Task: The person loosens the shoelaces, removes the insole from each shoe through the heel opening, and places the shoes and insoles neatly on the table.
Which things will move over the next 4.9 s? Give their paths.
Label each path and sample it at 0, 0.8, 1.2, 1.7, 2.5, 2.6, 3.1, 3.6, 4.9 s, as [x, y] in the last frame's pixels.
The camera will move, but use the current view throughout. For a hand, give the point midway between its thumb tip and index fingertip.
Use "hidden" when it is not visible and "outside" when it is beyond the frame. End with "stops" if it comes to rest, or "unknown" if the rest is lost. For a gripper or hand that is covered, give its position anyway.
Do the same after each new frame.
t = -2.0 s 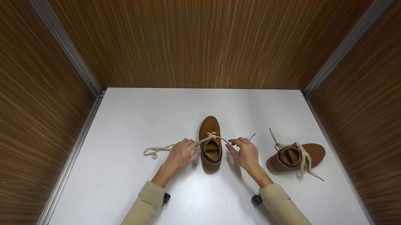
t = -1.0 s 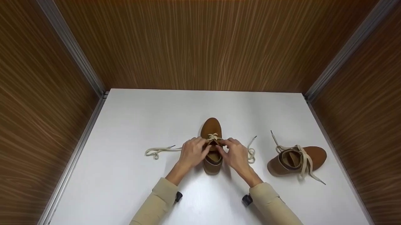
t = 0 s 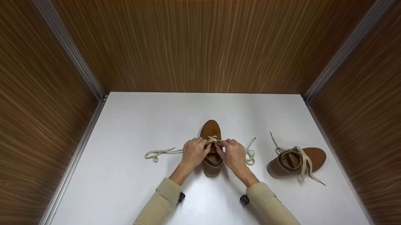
left hand: [211, 144] [209, 143] [208, 143] [206, 142] [204, 143] [205, 143] [206, 143] [212, 139] [217, 137]
right hand: [221, 143] [223, 143] [226, 144] [227, 144] [231, 143] [231, 143] [229, 144] [227, 145] [222, 162]

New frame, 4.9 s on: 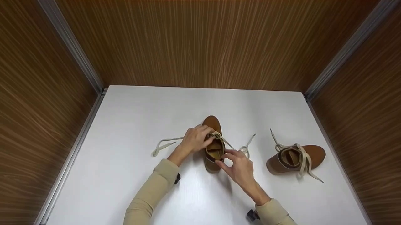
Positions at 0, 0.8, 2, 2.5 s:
brown shoe with beige laces: [213, 144] [211, 144] [207, 144] [204, 145]
left hand: [217, 133] [213, 134] [211, 138] [210, 141]
right hand: [222, 157] [225, 157] [231, 151] [233, 148]

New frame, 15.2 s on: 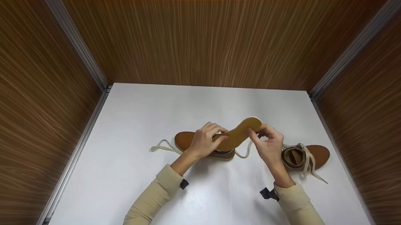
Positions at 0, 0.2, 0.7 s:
left hand: [231, 134] [229, 133] [226, 127]

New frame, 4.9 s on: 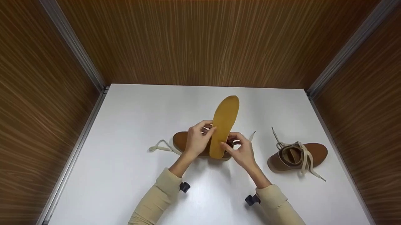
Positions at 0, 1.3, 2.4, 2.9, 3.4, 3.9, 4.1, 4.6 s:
mustard yellow insole: [223, 126] [201, 126] [157, 131] [144, 138] [134, 143] [127, 145] [124, 146] [117, 148]
left hand: [219, 124] [198, 125] [154, 129] [140, 133] [130, 137] [124, 140] [121, 140] [115, 142]
right hand: [227, 139] [229, 149] stops

